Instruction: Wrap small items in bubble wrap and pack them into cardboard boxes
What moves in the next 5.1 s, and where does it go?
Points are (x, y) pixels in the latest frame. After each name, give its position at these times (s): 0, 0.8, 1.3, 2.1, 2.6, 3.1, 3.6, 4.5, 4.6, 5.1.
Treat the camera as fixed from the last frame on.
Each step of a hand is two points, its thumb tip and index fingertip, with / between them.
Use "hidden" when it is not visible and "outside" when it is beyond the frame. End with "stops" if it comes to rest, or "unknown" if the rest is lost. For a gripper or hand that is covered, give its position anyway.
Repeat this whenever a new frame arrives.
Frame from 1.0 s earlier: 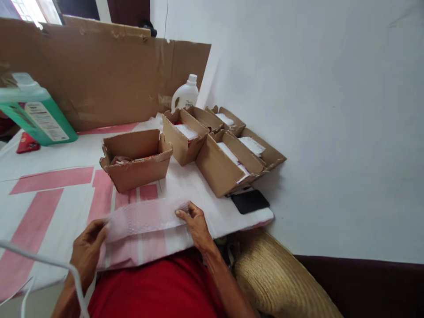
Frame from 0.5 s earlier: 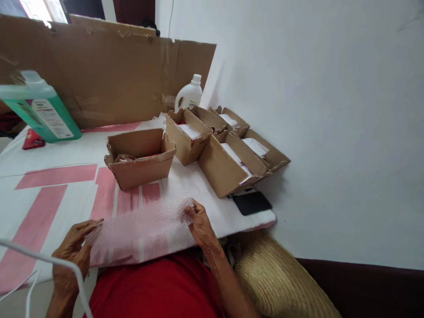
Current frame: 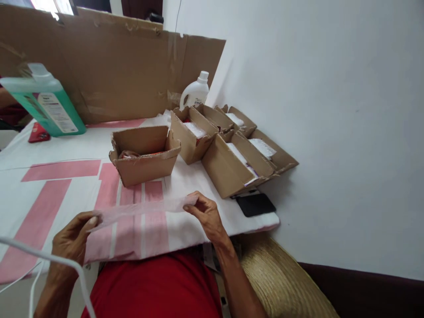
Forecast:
clear bubble wrap sheet: (142, 212) (143, 232) (146, 223) (152, 225) (151, 219) (150, 216) (151, 213) (152, 214) (152, 214) (155, 213)
left hand: (97, 218)/(96, 217) (111, 209)/(109, 210) (122, 215)/(117, 200) (118, 258)/(127, 231) (113, 240)/(118, 232) (121, 227)/(119, 222) (137, 241)/(142, 227) (136, 240)/(142, 229) (129, 239)/(133, 227) (127, 230)/(120, 237)
right hand: (184, 206)/(187, 206) (158, 245)/(163, 210) (155, 203)/(159, 190) (186, 252)/(180, 220) (189, 222)/(186, 226) (186, 213)/(185, 221) (185, 211)/(186, 220) (143, 243)/(139, 226) stops

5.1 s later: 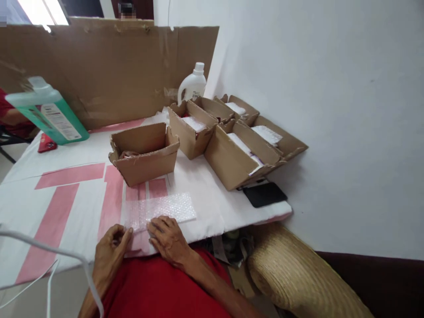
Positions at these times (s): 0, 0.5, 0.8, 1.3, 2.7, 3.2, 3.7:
clear bubble wrap sheet: (160, 210) (172, 206) (174, 206) (171, 206) (185, 203) (193, 212) (183, 198)
left hand: (133, 228)/(128, 235) (167, 214)/(162, 221) (165, 217)/(164, 218) (152, 217)/(145, 211) (181, 221)/(188, 211) (178, 207)/(179, 203) (172, 201)/(167, 198)
right hand: (149, 240)/(145, 226) (156, 240)/(153, 239) (166, 242)/(159, 237) (166, 232)/(164, 218) (195, 209)/(192, 208) (198, 209)/(197, 196) (191, 207)/(181, 198)

